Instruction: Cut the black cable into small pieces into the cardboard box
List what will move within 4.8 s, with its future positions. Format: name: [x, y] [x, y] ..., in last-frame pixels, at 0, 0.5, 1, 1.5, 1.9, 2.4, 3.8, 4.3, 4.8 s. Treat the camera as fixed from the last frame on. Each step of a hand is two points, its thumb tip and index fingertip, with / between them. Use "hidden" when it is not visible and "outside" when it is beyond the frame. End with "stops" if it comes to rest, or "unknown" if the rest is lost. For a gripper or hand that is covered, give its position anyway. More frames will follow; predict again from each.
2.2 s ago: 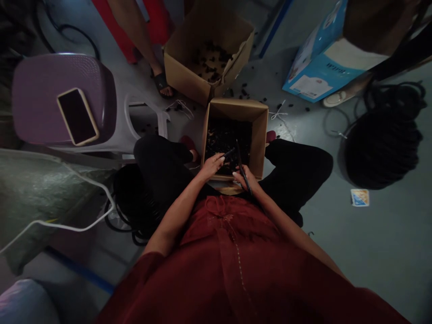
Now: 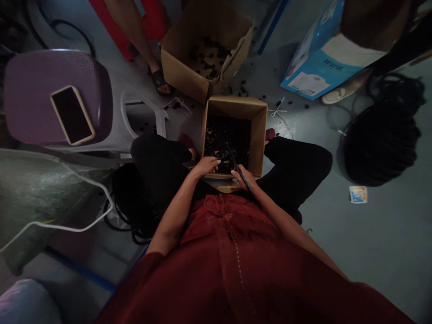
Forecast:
long black cable: [223, 160] [222, 160] [221, 159] [221, 159] [220, 157] [220, 156] [218, 154] [212, 147] [212, 147]
left hand: [220, 162]/[219, 167] [218, 162]/[216, 168] [218, 162]/[215, 168] [219, 163]/[216, 168] [217, 161]/[216, 167] [216, 161]/[219, 158] [215, 159]/[216, 157] [210, 152]/[212, 150] [210, 152]/[211, 148]

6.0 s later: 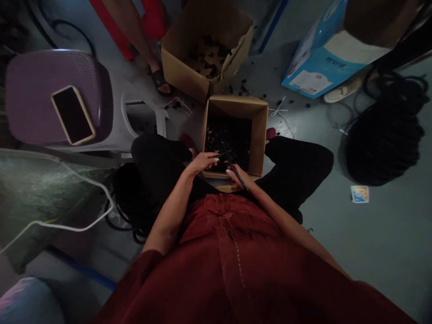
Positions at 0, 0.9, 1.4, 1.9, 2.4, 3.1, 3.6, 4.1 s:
left hand: [219, 160]/[221, 155] [219, 156]/[218, 164] [218, 157]/[217, 164] [213, 155]/[216, 156] [214, 155]/[216, 157] [215, 157]/[216, 162] [217, 158]/[216, 163] [218, 159]/[219, 164]

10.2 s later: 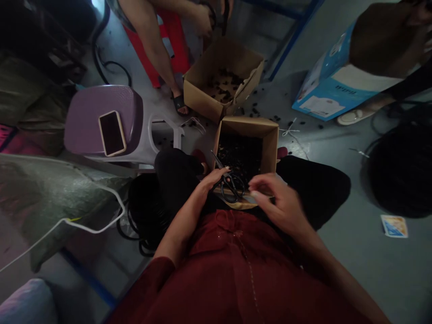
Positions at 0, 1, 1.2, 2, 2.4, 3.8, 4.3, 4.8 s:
black scissors: [228, 178] [261, 181] [264, 183] [274, 182] [360, 165] hidden [386, 168] [306, 167]
long black cable: [228, 172] [245, 181] [249, 185] [236, 193] [227, 183] hidden [232, 175] [245, 191]
left hand: [229, 168]/[233, 173] [243, 188]/[239, 171] [252, 194]/[249, 174] [220, 202]/[224, 188] [167, 208]/[166, 198] unknown
right hand: [252, 194]/[246, 186] [255, 189]/[253, 180] [256, 188]/[255, 182] [261, 190]/[264, 176] [322, 174]/[337, 157] unknown

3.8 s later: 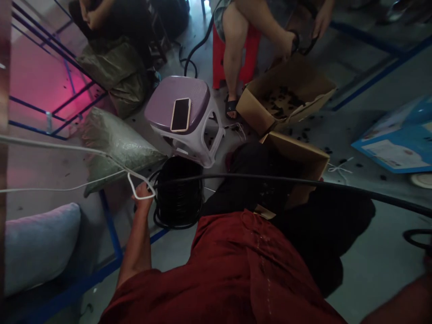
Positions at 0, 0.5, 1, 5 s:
black scissors: hidden outside [375, 196] hidden
long black cable: hidden [278, 180] [289, 198] [286, 182]

